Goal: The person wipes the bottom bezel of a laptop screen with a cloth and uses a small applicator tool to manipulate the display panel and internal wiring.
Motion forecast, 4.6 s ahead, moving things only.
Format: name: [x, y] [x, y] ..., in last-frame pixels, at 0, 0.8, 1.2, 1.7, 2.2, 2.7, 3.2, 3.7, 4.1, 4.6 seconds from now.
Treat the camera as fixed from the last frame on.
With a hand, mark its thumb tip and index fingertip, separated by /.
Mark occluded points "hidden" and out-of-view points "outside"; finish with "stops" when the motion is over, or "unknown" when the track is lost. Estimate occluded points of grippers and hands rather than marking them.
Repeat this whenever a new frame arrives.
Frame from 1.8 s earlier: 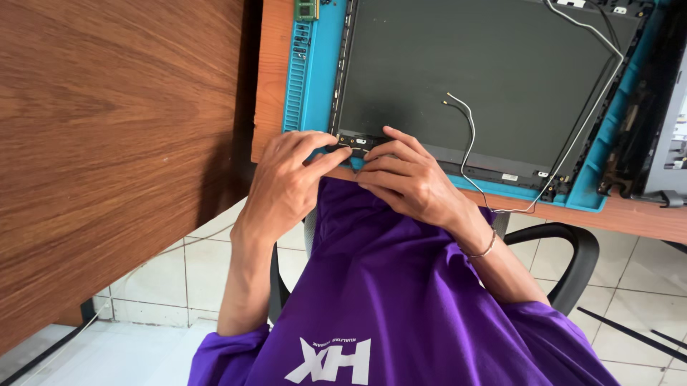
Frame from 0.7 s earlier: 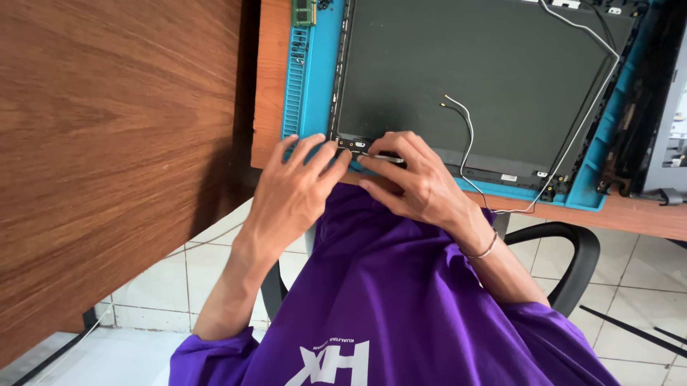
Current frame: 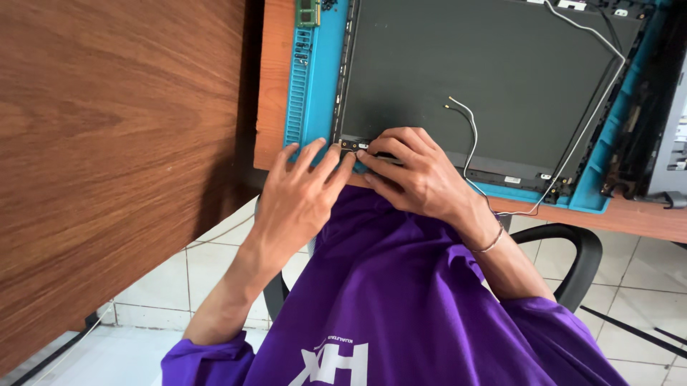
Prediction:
left hand: [332, 179]/[347, 154] [331, 171]/[350, 151] [317, 168]/[341, 151] [324, 175]/[347, 157] [327, 174]/[352, 153] [318, 167]/[343, 145] [327, 182]/[348, 170] [335, 190]/[356, 176] [329, 165]/[339, 143] [456, 198]/[449, 141]
right hand: [369, 177]/[361, 156] [374, 173]/[361, 158] [374, 171]/[362, 157] [372, 174]/[365, 158] [379, 196]/[369, 192] [376, 203]/[374, 197] [375, 199]/[373, 188] [385, 195]/[374, 184] [422, 189]/[421, 171] [497, 165]/[499, 147]

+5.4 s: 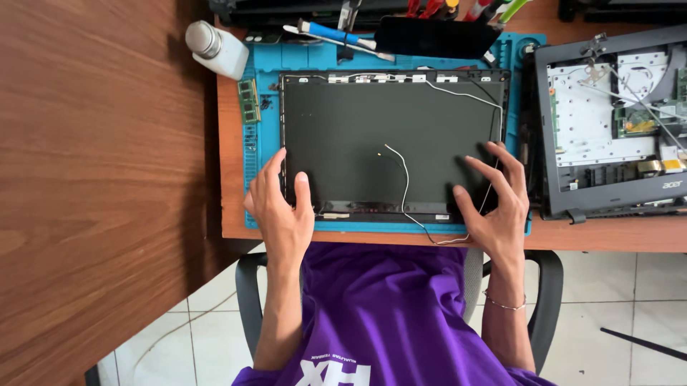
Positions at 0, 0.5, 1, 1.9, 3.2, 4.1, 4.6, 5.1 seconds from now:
left hand: [303, 176]/[282, 151] [298, 166]/[279, 144] [303, 167]/[296, 170] [307, 188]/[274, 153] [322, 145]/[300, 104] [316, 146]/[310, 114] [311, 126]/[294, 87] [312, 131]/[301, 98]
right hand: [458, 190]/[468, 160] [459, 191]/[470, 158] [461, 164]/[469, 138] [454, 157]/[459, 134] stops

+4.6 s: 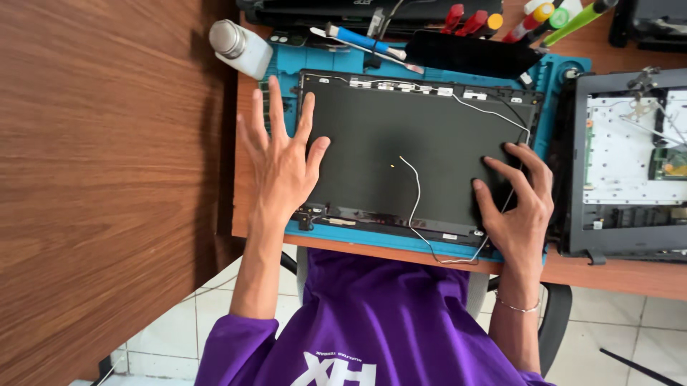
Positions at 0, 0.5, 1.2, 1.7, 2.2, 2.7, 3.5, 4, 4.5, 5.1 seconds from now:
left hand: [327, 134]/[313, 93] [327, 139]/[319, 104] [338, 171]/[326, 124] [360, 191]/[366, 151] [369, 228]/[348, 174] [390, 260]/[375, 209] [368, 254]/[352, 203] [292, 227]/[283, 190] [310, 222]/[306, 217] [320, 228]/[308, 198]
right hand: [478, 185]/[488, 162] [473, 184]/[483, 161] [473, 180]/[482, 159] [473, 181]/[483, 159] [473, 180]/[482, 158] [471, 182]/[480, 164] [472, 185]/[479, 164] [469, 182]/[477, 165] [468, 182]/[476, 166] [438, 189]/[443, 166]

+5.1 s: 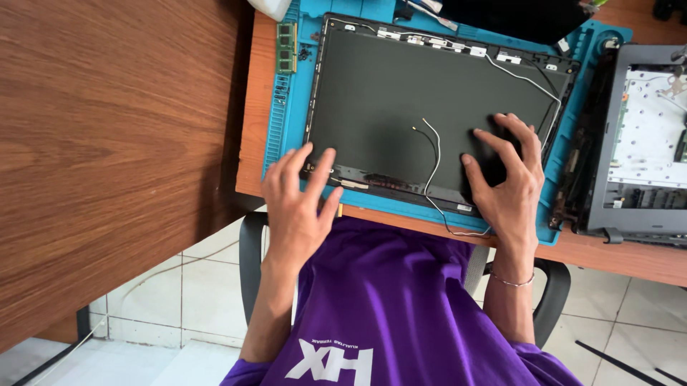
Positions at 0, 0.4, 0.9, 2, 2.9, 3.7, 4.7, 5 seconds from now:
left hand: [339, 191]/[331, 157] [343, 192]/[321, 153] [353, 200]/[353, 168] [349, 126]/[338, 96] [334, 107]/[323, 91] [333, 104]/[324, 90] [352, 101]/[351, 90] [439, 80]/[441, 70]
right hand: [467, 160]/[477, 134] [467, 159]/[476, 133] [467, 159]/[479, 133] [507, 158]/[527, 132] [520, 158]/[535, 132] [523, 157]/[537, 132] [604, 75]/[630, 48] [620, 57]/[652, 23]

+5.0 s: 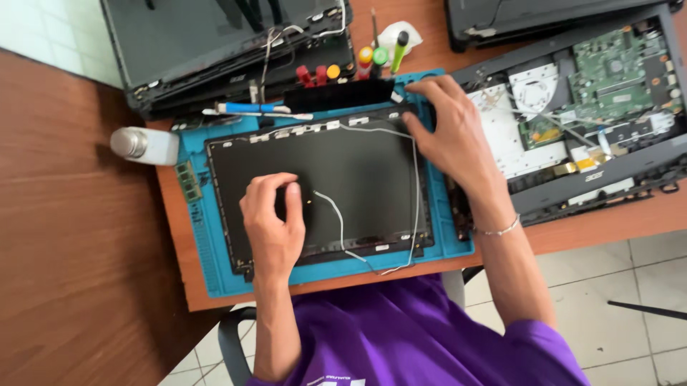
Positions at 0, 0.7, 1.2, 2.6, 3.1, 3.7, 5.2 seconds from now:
crumpled white cloth: [397, 39] [398, 36] [410, 59] [304, 224] [304, 205] [318, 205] [302, 229]
white and black antenna wires: [342, 239] [342, 239] [342, 239] [358, 241] [363, 247] [358, 247] [357, 251]
left hand: [293, 185]/[291, 179] [349, 123]/[348, 117] [345, 118]/[343, 115] [305, 235]/[301, 220] [301, 220]/[300, 202] [315, 215]/[311, 199] [301, 239]/[307, 227]
right hand: [407, 115]/[410, 88] [414, 57]/[403, 19] [425, 56]/[421, 48] [363, 262]/[364, 246] [384, 272]/[380, 269] [392, 268]/[372, 256] [400, 259]/[376, 254]

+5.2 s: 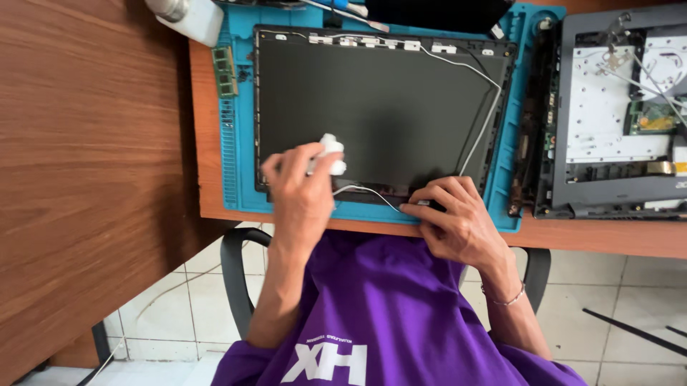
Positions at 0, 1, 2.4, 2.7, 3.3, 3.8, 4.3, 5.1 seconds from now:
crumpled white cloth: [331, 155] [285, 156] [299, 161] [237, 151] [288, 166] [307, 149] [268, 168] [320, 143]
white and black antenna wires: [381, 197] [338, 189] [355, 174] [356, 173] [354, 171] [354, 169] [357, 160] [389, 129]
left hand: [327, 167]/[338, 155] [280, 170]/[290, 157] [292, 169]/[301, 162] [230, 166]/[240, 155] [282, 177]/[291, 171] [301, 156]/[313, 150] [262, 172]/[265, 156] [315, 149]/[325, 139]
right hand: [428, 221]/[405, 207] [375, 215]/[358, 192] [380, 194]/[371, 183] [381, 191]/[373, 183] [380, 190]/[371, 179] [380, 190]/[371, 178] [378, 183]/[374, 173] [389, 166]/[389, 157]

